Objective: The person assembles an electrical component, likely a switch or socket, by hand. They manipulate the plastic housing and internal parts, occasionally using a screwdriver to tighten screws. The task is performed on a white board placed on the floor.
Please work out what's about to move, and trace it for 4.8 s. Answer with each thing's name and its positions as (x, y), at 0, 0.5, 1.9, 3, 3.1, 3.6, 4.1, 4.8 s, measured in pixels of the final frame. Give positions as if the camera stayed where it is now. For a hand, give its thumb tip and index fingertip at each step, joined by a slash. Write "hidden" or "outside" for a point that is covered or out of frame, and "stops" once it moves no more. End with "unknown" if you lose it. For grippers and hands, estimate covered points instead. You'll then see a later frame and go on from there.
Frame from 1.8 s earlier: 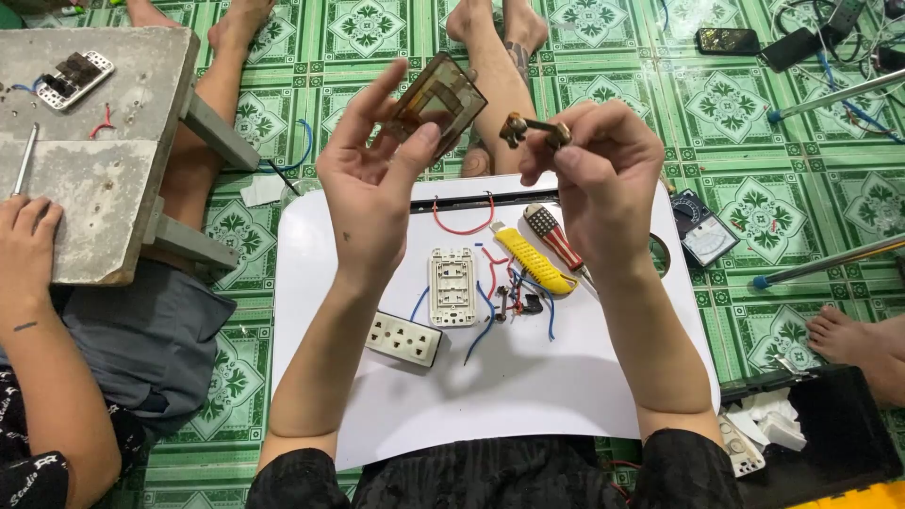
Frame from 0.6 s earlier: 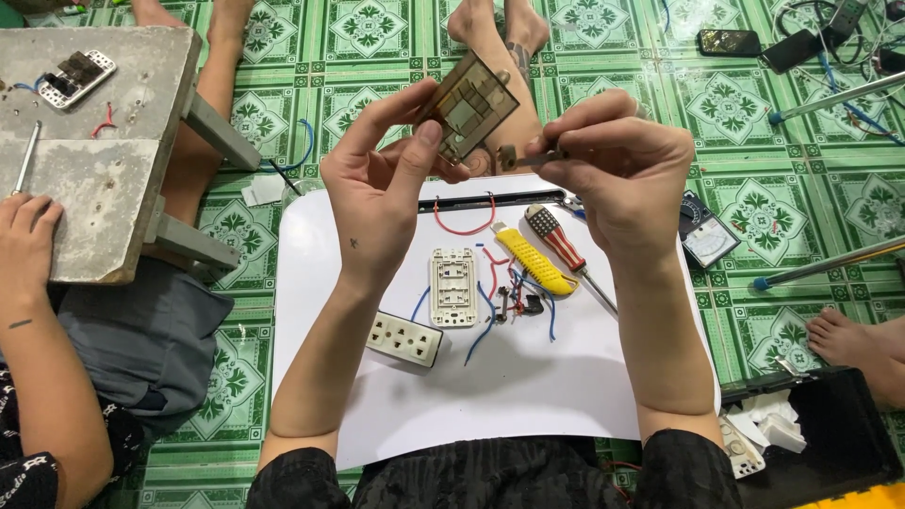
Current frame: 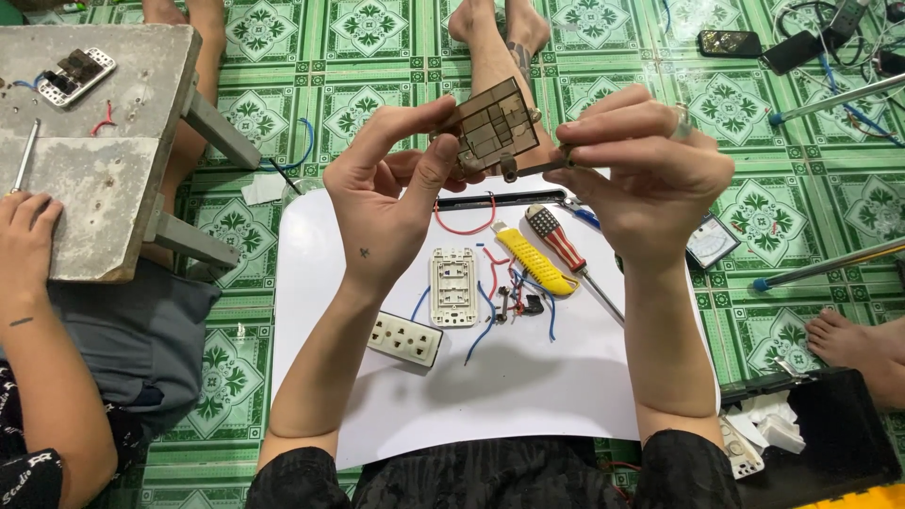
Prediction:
translucent brown plastic socket housing: (492, 124) (492, 130) (483, 149) (498, 150) (506, 154) (526, 175) (526, 173) (542, 195)
brass contact strip with terminals: (536, 168) (507, 177) (486, 174) hidden hidden hidden hidden hidden
left hand: (449, 140)/(449, 105) (452, 142)/(451, 108) (458, 144)/(457, 120) (483, 170)/(472, 147) (488, 180)/(477, 157) (506, 221)/(504, 197) (499, 219)/(507, 193) (506, 238)/(516, 225)
right hand: (542, 172)/(572, 159) (524, 171)/(527, 175) (509, 173)/(507, 168) (503, 159)/(506, 159) (505, 175)/(507, 172) (502, 172)/(526, 186) (497, 193)/(568, 211) (533, 188)/(580, 219)

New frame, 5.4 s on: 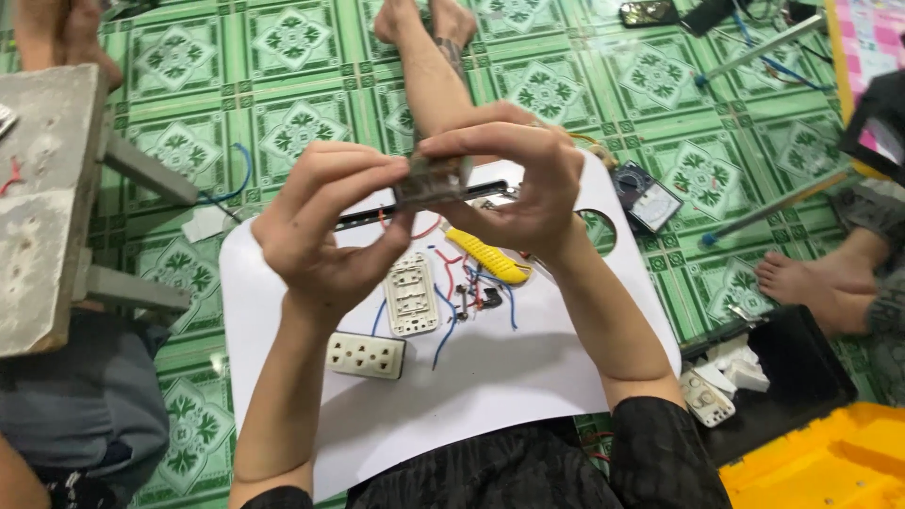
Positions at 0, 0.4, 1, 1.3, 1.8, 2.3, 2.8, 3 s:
translucent brown plastic socket housing: (431, 180) (423, 159) (411, 162) (406, 161) (390, 166) (368, 147) (386, 123) (459, 92)
brass contact strip with terminals: hidden hidden hidden hidden hidden hidden (374, 124) (352, 128)
left hand: (410, 195)/(399, 168) (403, 171)/(390, 135) (349, 179)/(344, 133) (354, 170)/(346, 138) (345, 169)/(340, 153) (377, 141)/(382, 121) (357, 152)/(357, 112) (336, 144)/(333, 136)
right hand: (427, 190)/(429, 148) (436, 173)/(439, 130) (435, 183)/(441, 166) (427, 182)/(431, 151) (406, 184)/(399, 160) (410, 165)/(376, 165) (436, 149)/(394, 147) (472, 138)/(441, 128)

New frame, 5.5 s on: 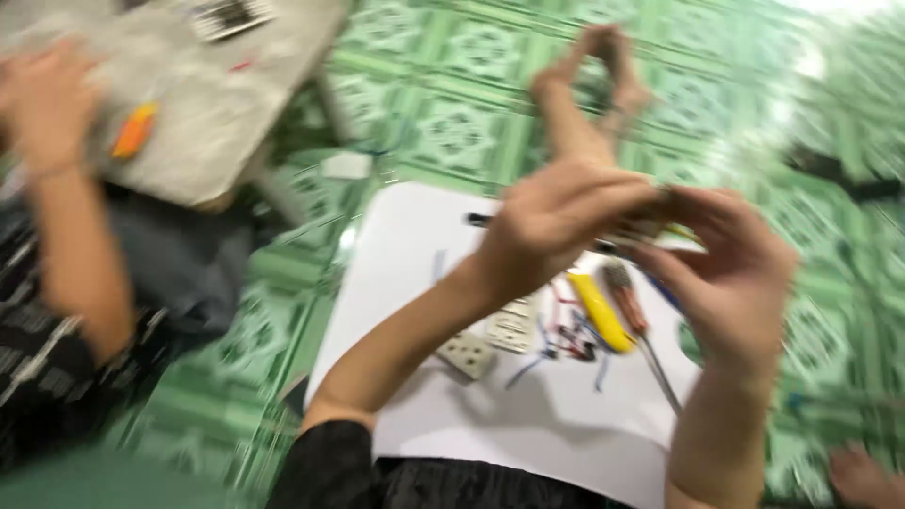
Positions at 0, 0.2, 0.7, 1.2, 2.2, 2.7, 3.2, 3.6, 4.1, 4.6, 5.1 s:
translucent brown plastic socket housing: (643, 215) (645, 225) (645, 205) (626, 210) (621, 212) (628, 215) (632, 189) (648, 223) (662, 213) stops
brass contact strip with terminals: hidden (639, 232) (649, 241) (639, 230) hidden hidden hidden (616, 206) stops
left hand: (624, 208)/(651, 181) (630, 205)/(649, 185) (644, 219)/(664, 208) (649, 214)/(644, 207) (640, 217)/(634, 182) (639, 213)/(647, 177) (637, 207)/(639, 171) (627, 213)/(661, 176) (630, 215)/(659, 165) (640, 206)/(653, 173) (638, 202)/(657, 178)
right hand: (634, 249)/(673, 192) (632, 256)/(667, 194) (678, 252)/(661, 190) (627, 254)/(645, 187) unknown

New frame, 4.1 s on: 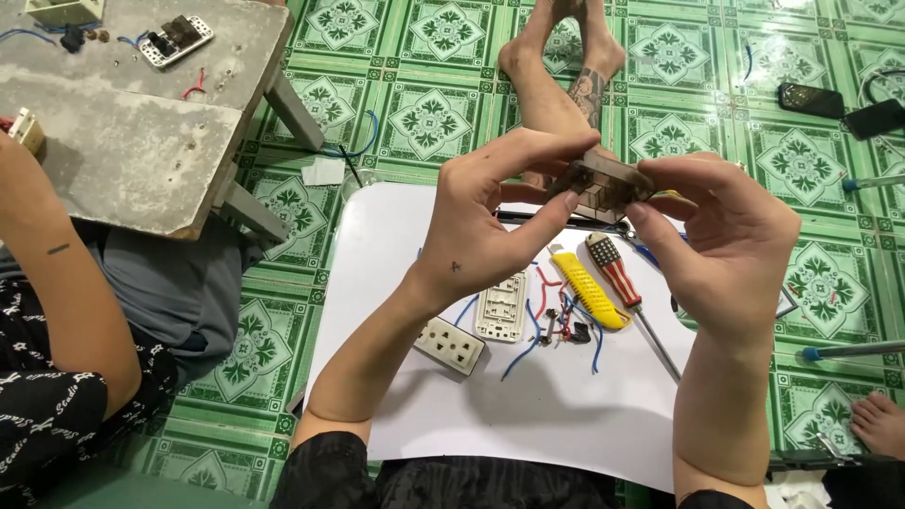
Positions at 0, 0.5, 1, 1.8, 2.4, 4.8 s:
translucent brown plastic socket housing: (608, 187) (608, 185) (610, 182) (629, 187) (615, 177) (643, 166)
left hand: (572, 194)/(590, 138) (578, 184)/(586, 147) (577, 179)/(589, 152) (583, 197)/(600, 182) (579, 187)/(588, 178) (588, 197)/(593, 168)
right hand: (630, 206)/(648, 165) (628, 205)/(656, 162) (634, 193)/(656, 162) (659, 193)/(658, 185) (644, 177)/(649, 173) (665, 191)/(664, 161)

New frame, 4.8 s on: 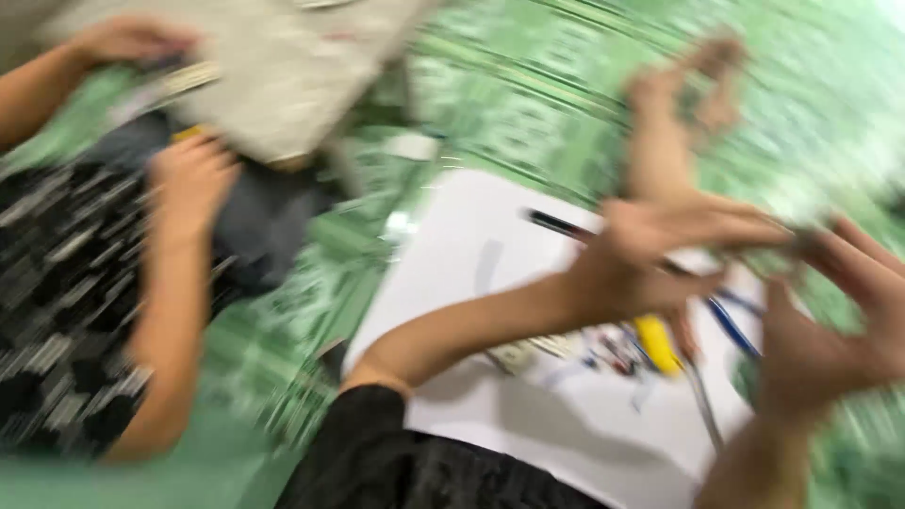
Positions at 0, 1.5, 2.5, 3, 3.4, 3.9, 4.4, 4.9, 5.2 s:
translucent brown plastic socket housing: (800, 240) (833, 258) (841, 245) (811, 229) (757, 219) (828, 246) (842, 255) (825, 264) (800, 260)
brass contact strip with terminals: hidden hidden (838, 286) (837, 248) (826, 256) (806, 269) (770, 287) (759, 307) hidden
left hand: (732, 253)/(767, 227) (775, 266)/(804, 264) (769, 258)/(780, 224) (743, 237)/(747, 196) (733, 219)/(731, 177) (776, 275)/(803, 225) (785, 289)/(818, 264) (796, 329)/(810, 288) (784, 320)/(806, 286)
right hand: (801, 271)/(817, 242) (853, 276)/(870, 279) (874, 286)/(897, 304) (866, 276)/(833, 274) unknown

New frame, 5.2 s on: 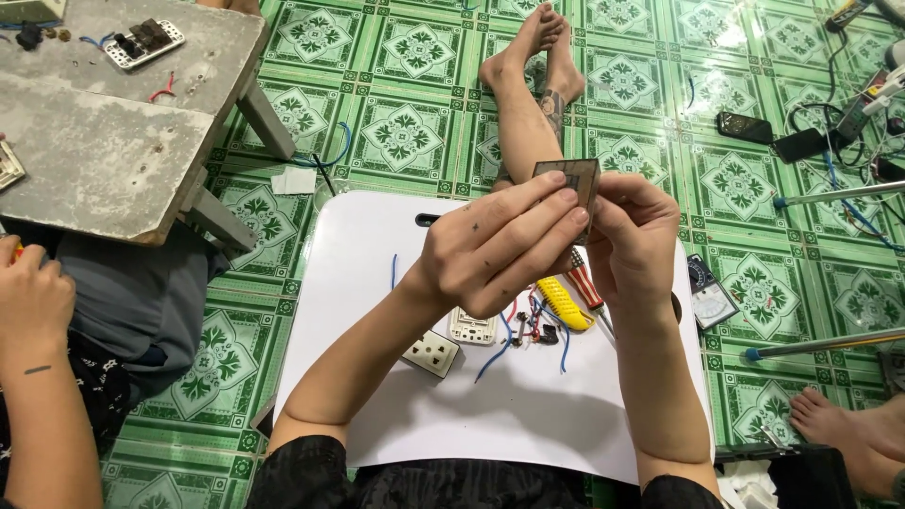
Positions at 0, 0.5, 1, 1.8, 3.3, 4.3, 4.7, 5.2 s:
translucent brown plastic socket housing: (568, 191) (552, 181) (538, 172) (546, 179) (567, 184) (583, 195) (588, 213) (588, 218)
left hand: (573, 246)/(582, 211) (559, 225)/(569, 202) (560, 228)/(560, 185) (528, 184)/(531, 157) (543, 182)/(554, 158) (579, 206)/(584, 174) (593, 220)/(615, 202) (598, 230)/(619, 215)
right hand: (590, 202)/(593, 183) (576, 213)/(568, 200) (584, 214)/(564, 196) (578, 202)/(585, 162) (595, 196)/(592, 168) (617, 179)/(611, 164) (605, 186)/(603, 166) (587, 194)/(603, 169)

